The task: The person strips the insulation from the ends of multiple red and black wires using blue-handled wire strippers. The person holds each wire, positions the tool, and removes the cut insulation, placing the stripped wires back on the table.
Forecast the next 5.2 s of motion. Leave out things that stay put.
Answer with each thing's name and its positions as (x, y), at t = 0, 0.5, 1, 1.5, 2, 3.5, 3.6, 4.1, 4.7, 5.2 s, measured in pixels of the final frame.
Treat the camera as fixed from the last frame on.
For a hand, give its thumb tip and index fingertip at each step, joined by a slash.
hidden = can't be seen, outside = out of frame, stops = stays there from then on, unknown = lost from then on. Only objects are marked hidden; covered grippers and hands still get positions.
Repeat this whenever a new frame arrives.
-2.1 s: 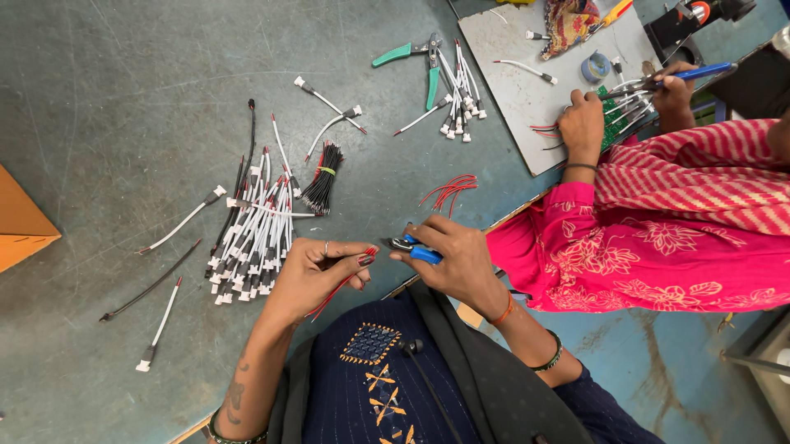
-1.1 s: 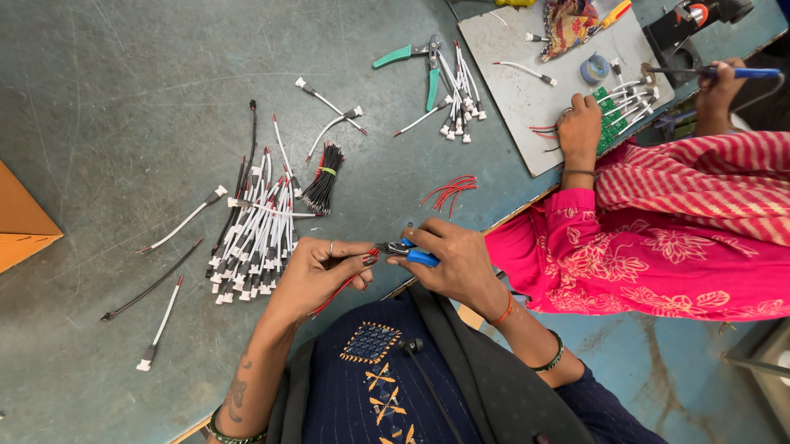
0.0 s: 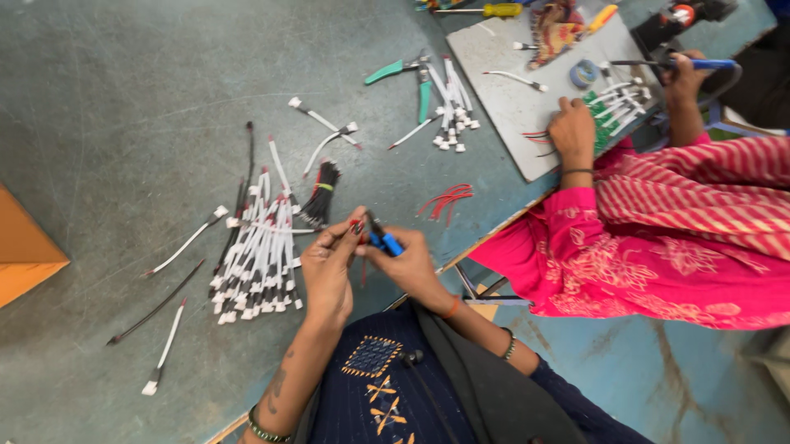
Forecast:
blue-handled wire strippers: (380, 237) (474, 209) (483, 211) (467, 201) (398, 200) (398, 221) (396, 221) (384, 226) (407, 214) (429, 193)
small bunch of red wires: (360, 247) (459, 207) (459, 201) stops
banded bundle of red and black wires: (322, 192) (322, 192) (322, 192) (324, 185) (357, 213) (349, 247) (349, 247) (346, 253) (346, 263) (353, 258)
small bunch of black wires: hidden hidden hidden hidden hidden hidden hidden hidden (368, 244) (384, 230)
left hand: (354, 231)/(357, 220) (325, 250)/(323, 232) (319, 249)/(316, 235) (327, 188)/(310, 174) (369, 219)/(349, 200) (353, 242)/(348, 229) (353, 243)/(346, 230) (351, 245)/(343, 233) (354, 253)/(349, 247) (364, 256)/(357, 247)
right hand: (362, 249)/(363, 245) (453, 197)/(454, 204) (467, 197)/(466, 199) (448, 199)/(446, 199) (371, 212)/(375, 202) (367, 237)/(368, 230) (365, 238)/(366, 230) (360, 245)/(363, 241) (383, 228)/(384, 227) (406, 204)/(407, 204)

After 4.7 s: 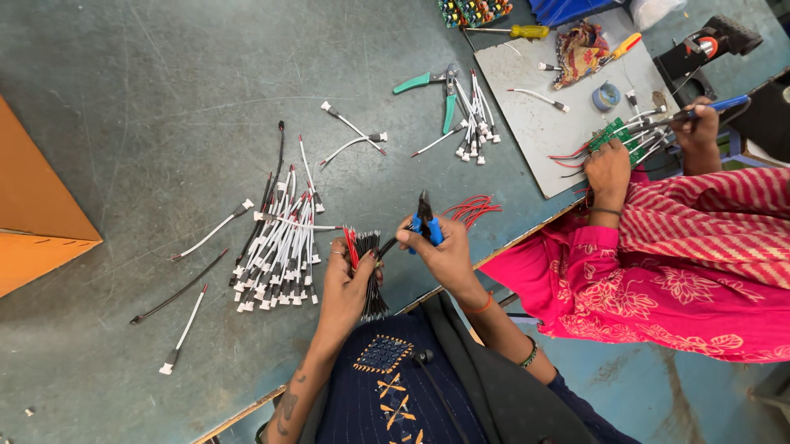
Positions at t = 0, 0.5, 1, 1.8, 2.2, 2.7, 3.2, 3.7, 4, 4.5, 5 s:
blue-handled wire strippers: (426, 221) (448, 203) (492, 189) (410, 234) (425, 226) (403, 255) (409, 233) (409, 228) (420, 219) (415, 243) (421, 230)
banded bundle of red and black wires: (365, 263) (372, 258) (340, 236) (347, 237) stops
small bunch of black wires: (386, 247) (402, 235) (439, 207) (353, 228) (362, 258) (378, 294) (384, 266) (386, 257) (377, 253) stops
left hand: (372, 254)/(367, 248) (380, 258)/(375, 250) (349, 242)/(332, 235) (365, 224)/(377, 218) (360, 229)/(370, 243) (385, 273)/(394, 284) (395, 258)/(404, 272) (391, 256)/(401, 262) (377, 249)/(390, 256) (378, 251)/(394, 256) (381, 250)/(394, 246)
right hand: (402, 232)/(403, 232) (425, 212)/(426, 212) (470, 189)/(471, 189) (394, 232)/(389, 233) (398, 238)/(394, 228) (389, 266)/(379, 255) (385, 251)/(389, 243) (389, 243)/(394, 243) (397, 235)/(393, 223) (394, 251)/(387, 230) (395, 241)/(396, 235)

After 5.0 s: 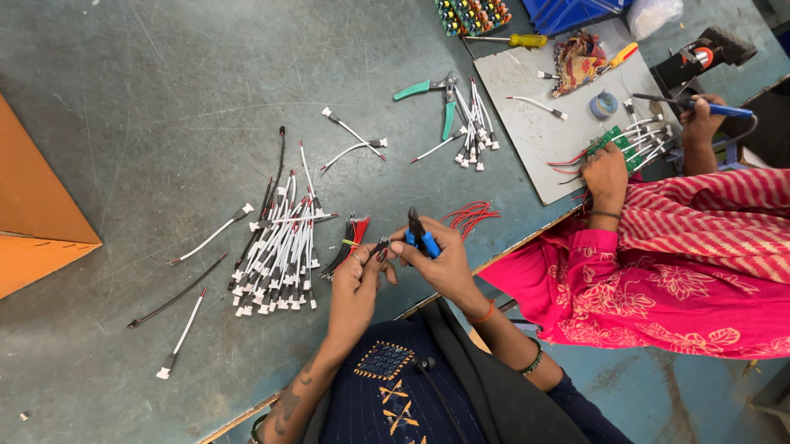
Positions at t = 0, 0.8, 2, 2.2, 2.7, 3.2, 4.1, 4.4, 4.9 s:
blue-handled wire strippers: (420, 236) (413, 234) (407, 248) (406, 240) (407, 241) (411, 260) stops
small bunch of black wires: (377, 257) (374, 262) (373, 265) (372, 264) (377, 270) (358, 261) (363, 268) stops
left hand: (380, 255)/(393, 251) (377, 258)/(392, 265) (374, 262)/(390, 267) (372, 262)/(390, 268) (378, 266)/(394, 270) (360, 262)/(376, 264) (365, 271)/(381, 276) stops
right hand: (394, 247)/(395, 241) (387, 251)/(388, 247) (389, 254)/(381, 241) (385, 254)/(380, 241) (383, 259)/(385, 256) (388, 274)/(395, 248) (393, 280)/(400, 255) stops

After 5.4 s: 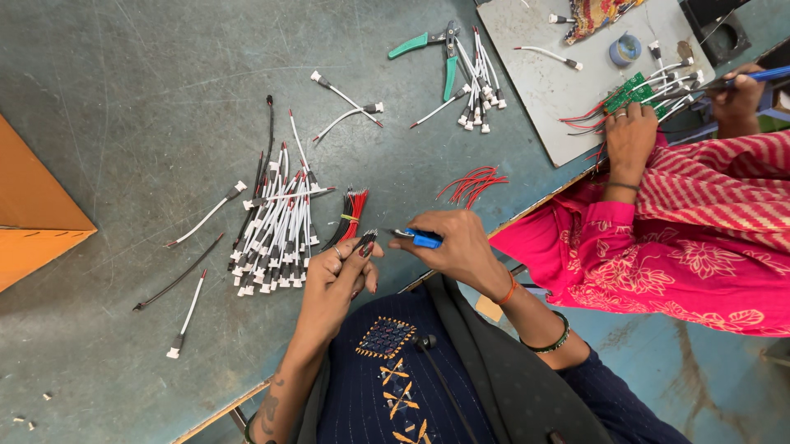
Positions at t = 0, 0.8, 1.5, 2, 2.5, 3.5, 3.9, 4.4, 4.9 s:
left hand: (365, 249)/(381, 252) (365, 254)/(380, 250) (364, 256)/(380, 248) (362, 255)/(379, 243) (363, 254)/(371, 243) stops
right hand: (394, 244)/(411, 232) (395, 261)/(407, 231) (395, 259)/(409, 232) (394, 257)/(411, 234) (394, 259)/(411, 234) (395, 261)/(405, 232) (395, 259)/(408, 231) stops

